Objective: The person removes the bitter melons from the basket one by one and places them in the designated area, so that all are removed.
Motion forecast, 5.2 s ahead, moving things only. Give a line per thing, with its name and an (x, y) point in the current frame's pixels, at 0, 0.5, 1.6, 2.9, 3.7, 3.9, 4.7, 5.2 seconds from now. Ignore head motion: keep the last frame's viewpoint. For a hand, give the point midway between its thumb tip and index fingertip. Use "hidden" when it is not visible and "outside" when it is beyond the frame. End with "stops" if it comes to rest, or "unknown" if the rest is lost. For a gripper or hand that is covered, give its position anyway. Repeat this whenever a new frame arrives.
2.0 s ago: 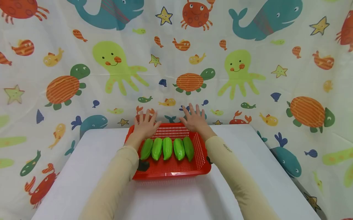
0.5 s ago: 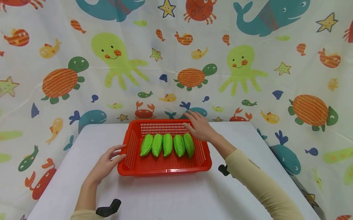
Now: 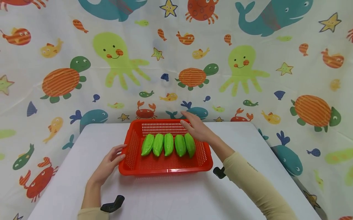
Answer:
right hand: (177, 117) (172, 120) (143, 113) (142, 130) (140, 134) (139, 135) (139, 141) (136, 141)

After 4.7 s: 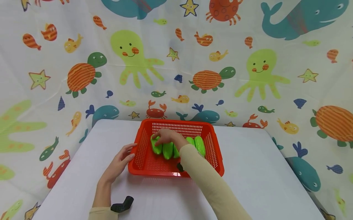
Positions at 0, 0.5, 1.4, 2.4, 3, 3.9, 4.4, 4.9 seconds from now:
green bitter melon: (156, 145) (154, 145) (153, 146) (153, 143) (153, 141) (154, 138) (159, 129) (170, 121)
right hand: (150, 142) (147, 142) (145, 144) (144, 140) (145, 139) (147, 136) (152, 127) (165, 117)

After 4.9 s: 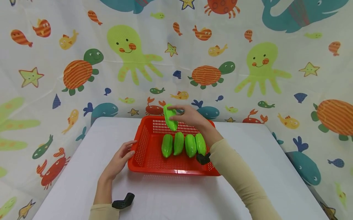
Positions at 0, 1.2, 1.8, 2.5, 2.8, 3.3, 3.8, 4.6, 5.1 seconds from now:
green bitter melon: (170, 117) (230, 122) (234, 133) (232, 142) stops
right hand: (164, 114) (226, 117) (230, 130) (227, 138) (227, 137) (228, 137) (230, 135) (234, 121) (228, 111)

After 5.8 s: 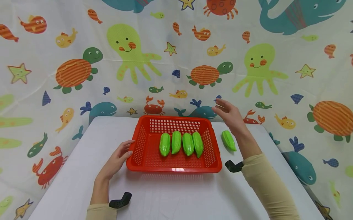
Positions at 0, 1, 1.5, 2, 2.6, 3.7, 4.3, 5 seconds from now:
right hand: (212, 103) (193, 104) (184, 106) (178, 107) (170, 113) (164, 130) (163, 132) (163, 135)

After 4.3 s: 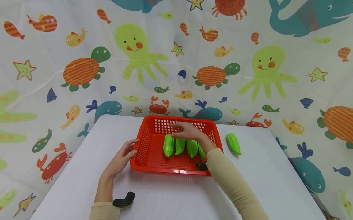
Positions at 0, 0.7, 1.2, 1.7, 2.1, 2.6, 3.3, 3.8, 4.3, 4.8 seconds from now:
right hand: (167, 132) (167, 135) (164, 137) (162, 139) (160, 141) (159, 143) (157, 144) (157, 145) (157, 143) (157, 141)

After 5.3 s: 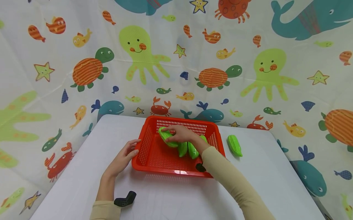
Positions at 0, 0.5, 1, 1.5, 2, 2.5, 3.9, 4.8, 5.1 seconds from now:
green bitter melon: (168, 137) (175, 131) (182, 124) (197, 122) (214, 127) (231, 132) (247, 145) (244, 145) hidden
right hand: (160, 137) (167, 130) (175, 122) (192, 118) (210, 122) (229, 126) (245, 140) (242, 140) unknown

